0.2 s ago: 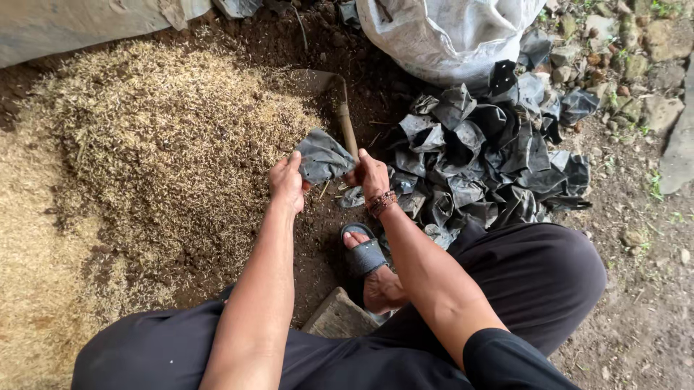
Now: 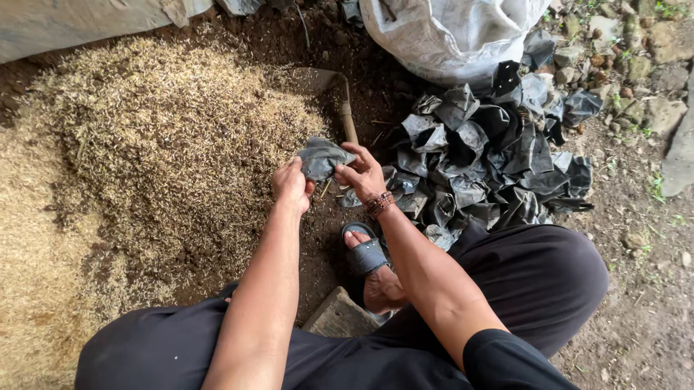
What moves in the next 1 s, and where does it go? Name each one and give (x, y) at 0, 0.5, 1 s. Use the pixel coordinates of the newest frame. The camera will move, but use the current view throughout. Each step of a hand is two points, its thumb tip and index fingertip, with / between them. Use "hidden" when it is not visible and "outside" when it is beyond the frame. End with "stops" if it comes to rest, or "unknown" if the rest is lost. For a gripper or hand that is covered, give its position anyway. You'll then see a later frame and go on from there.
small black plastic planting bag: (323, 158) (318, 149) (339, 146)
left hand: (295, 158)/(305, 163) (329, 163)/(327, 163) (322, 173)/(317, 177)
right hand: (343, 165)/(346, 155) (346, 154)/(339, 170) (347, 155)/(346, 158)

